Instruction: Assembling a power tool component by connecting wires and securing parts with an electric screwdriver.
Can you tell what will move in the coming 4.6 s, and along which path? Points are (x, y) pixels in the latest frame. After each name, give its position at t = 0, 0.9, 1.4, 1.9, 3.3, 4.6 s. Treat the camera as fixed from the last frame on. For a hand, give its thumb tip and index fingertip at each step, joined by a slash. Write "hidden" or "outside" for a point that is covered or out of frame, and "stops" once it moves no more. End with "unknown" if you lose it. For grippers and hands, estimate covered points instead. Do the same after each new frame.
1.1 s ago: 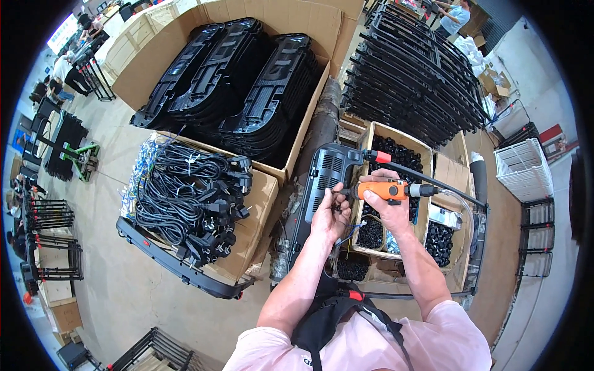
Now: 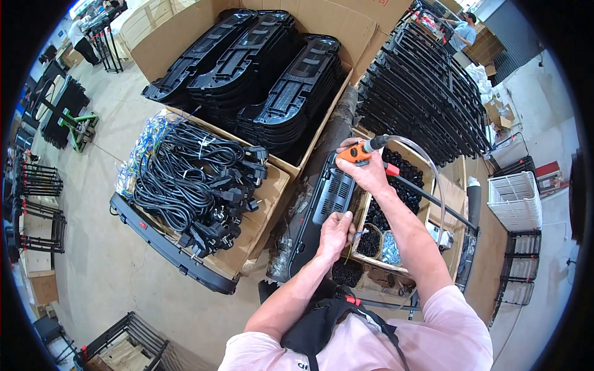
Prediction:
orange power screwdriver: (356, 152) (386, 192) (386, 195) (367, 176) (383, 249) (357, 242)
left hand: (350, 214)/(350, 221) (321, 194)/(330, 195) (324, 194)/(336, 192) (351, 225)/(359, 222) (316, 239)/(326, 239) (319, 252)/(331, 250)
right hand: (340, 162)/(345, 147) (365, 197)/(371, 176) (365, 199)/(371, 178) (348, 181)/(355, 161) (363, 258)/(368, 233) (336, 250)/(342, 226)

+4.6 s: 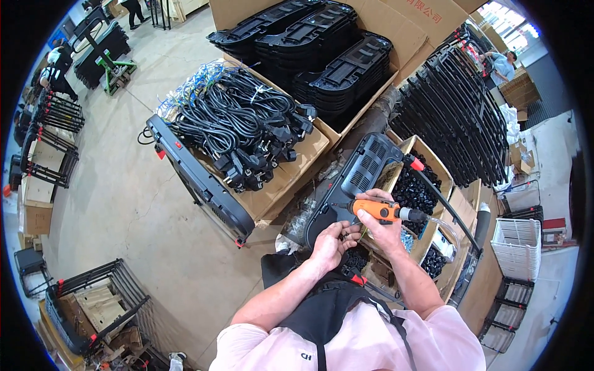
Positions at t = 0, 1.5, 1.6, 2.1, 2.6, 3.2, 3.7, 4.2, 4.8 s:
orange power screwdriver: (381, 211) (383, 226) (384, 227) (370, 225) (357, 224) (346, 227) (400, 246) (414, 339) (377, 274)
left hand: (338, 221)/(349, 222) (324, 218)/(333, 220) (324, 218)/(333, 220) (322, 218)/(332, 214) (323, 219)/(331, 214) (328, 224)/(337, 220) (346, 230)/(354, 231) (389, 224)/(389, 220) (364, 271)/(344, 269)
right hand: (360, 214)/(369, 193) (363, 232)/(371, 209) (364, 232)/(372, 210) (350, 229)/(358, 209) (338, 229)/(344, 208) (332, 232)/(336, 216) (372, 247)/(384, 227) (404, 334)/(410, 329) (370, 267)/(365, 263)

